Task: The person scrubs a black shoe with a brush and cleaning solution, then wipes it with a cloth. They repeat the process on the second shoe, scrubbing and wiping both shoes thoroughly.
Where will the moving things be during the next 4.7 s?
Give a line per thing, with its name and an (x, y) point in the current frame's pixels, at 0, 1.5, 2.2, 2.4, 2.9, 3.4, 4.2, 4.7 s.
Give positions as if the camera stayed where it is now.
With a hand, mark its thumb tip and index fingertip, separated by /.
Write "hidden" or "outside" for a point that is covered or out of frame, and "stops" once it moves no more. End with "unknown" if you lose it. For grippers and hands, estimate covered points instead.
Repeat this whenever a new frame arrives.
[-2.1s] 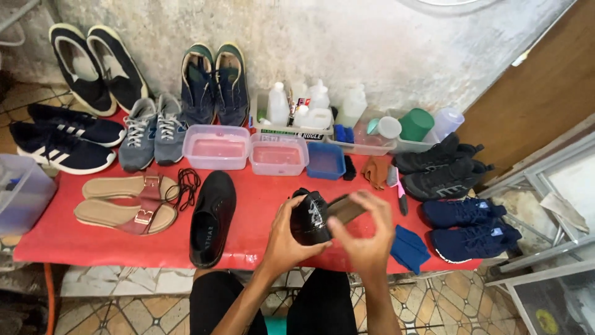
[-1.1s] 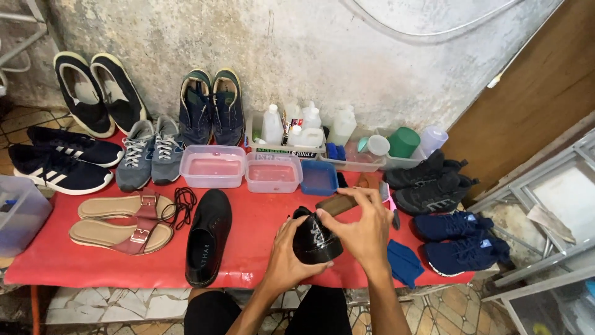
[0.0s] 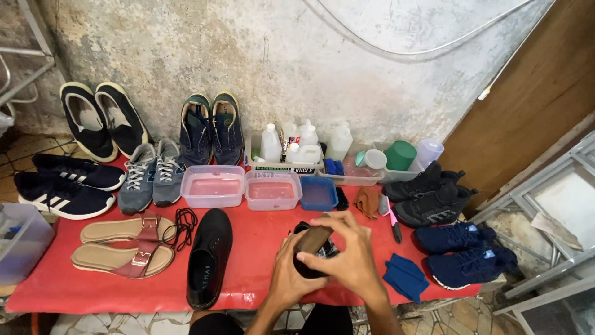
black leather shoe: (311, 251) (301, 248) (301, 246) (301, 246) (297, 245) stops
wooden scrub brush: (313, 238) (319, 232) (321, 223) (321, 224) (320, 232) (313, 237) (329, 229) (332, 229)
left hand: (331, 276)/(308, 231) (322, 270)/(299, 226) (315, 266)/(289, 225) (313, 265)/(288, 225) (315, 263)/(286, 222) (311, 260)/(286, 222) (314, 258)/(288, 220) (316, 262)/(290, 221)
right hand: (303, 250)/(318, 218) (309, 244)/(324, 217) (314, 225)/(322, 213) (315, 227)/(324, 214) (310, 240)/(326, 218) (299, 249)/(320, 220) (303, 248)/(324, 221) (306, 247)/(327, 219)

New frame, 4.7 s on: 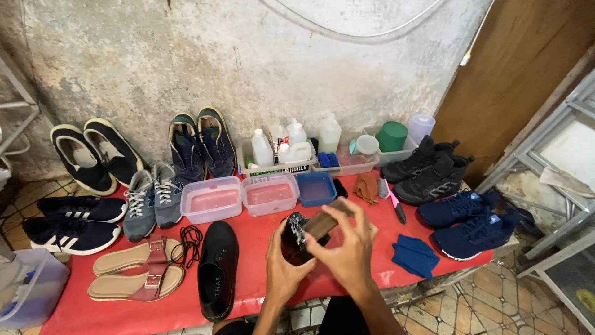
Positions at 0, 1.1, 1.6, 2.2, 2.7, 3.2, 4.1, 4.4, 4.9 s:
wooden scrub brush: (324, 221) (317, 223) (318, 220) (308, 225) (300, 228) (299, 235) (325, 220) (320, 223) (325, 220)
left hand: (316, 256)/(286, 221) (316, 255)/(283, 221) (315, 255)/(283, 220) (316, 260)/(290, 221) (313, 265)/(293, 222) (320, 266)/(299, 228) (320, 265)/(292, 230) stops
right hand: (302, 244)/(318, 213) (313, 230)/(322, 212) (311, 226)/(319, 211) (302, 232)/(309, 210) (288, 246)/(298, 212) (290, 246)/(302, 213) (303, 241)/(320, 208) (309, 238)/(322, 213) (316, 233)/(328, 212)

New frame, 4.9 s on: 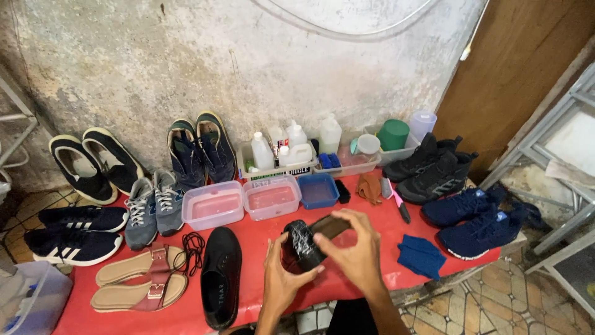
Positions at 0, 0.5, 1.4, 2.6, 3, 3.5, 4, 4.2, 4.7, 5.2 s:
black leather shoe: (301, 246) (304, 246) (307, 252) (309, 255) (304, 251) stops
wooden scrub brush: (328, 226) (326, 222) (312, 234) (319, 223) (318, 229) (314, 224) (313, 225) (316, 225) (327, 232) (338, 232)
left hand: (322, 268)/(291, 236) (325, 270)/(295, 236) (329, 273)/(302, 238) (332, 277)/(301, 240) (324, 274)/(295, 240) stops
right hand: (319, 240)/(331, 218) (310, 239)/(325, 212) (301, 245)/(314, 211) (298, 244)/(313, 210) (310, 238)/(319, 212) (314, 225)/(314, 214) (310, 232)/(315, 215) (303, 240)/(318, 213) (305, 255)/(324, 223) (313, 256)/(335, 224)

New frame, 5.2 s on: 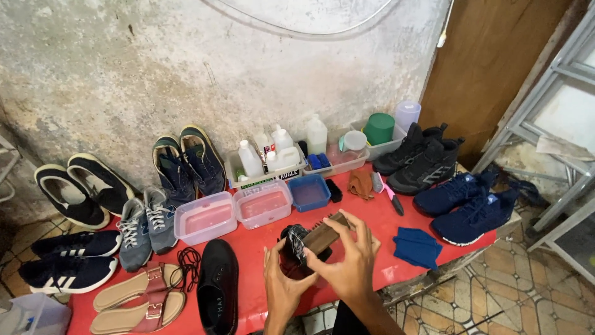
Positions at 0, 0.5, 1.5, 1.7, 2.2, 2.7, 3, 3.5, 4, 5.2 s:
wooden scrub brush: (324, 234) (324, 233) (317, 233) (305, 242) (293, 258) (293, 247) (284, 250) (282, 256) (294, 245) (293, 237)
right hand: (301, 260)/(320, 226) (307, 256)/(323, 225) (305, 244)/(312, 224) (297, 256)/(306, 226) (285, 274)/(295, 234) (284, 260)/(293, 225) (277, 265)/(283, 228) (278, 264)/(283, 230) (285, 257)/(295, 222) (280, 254)/(289, 218)

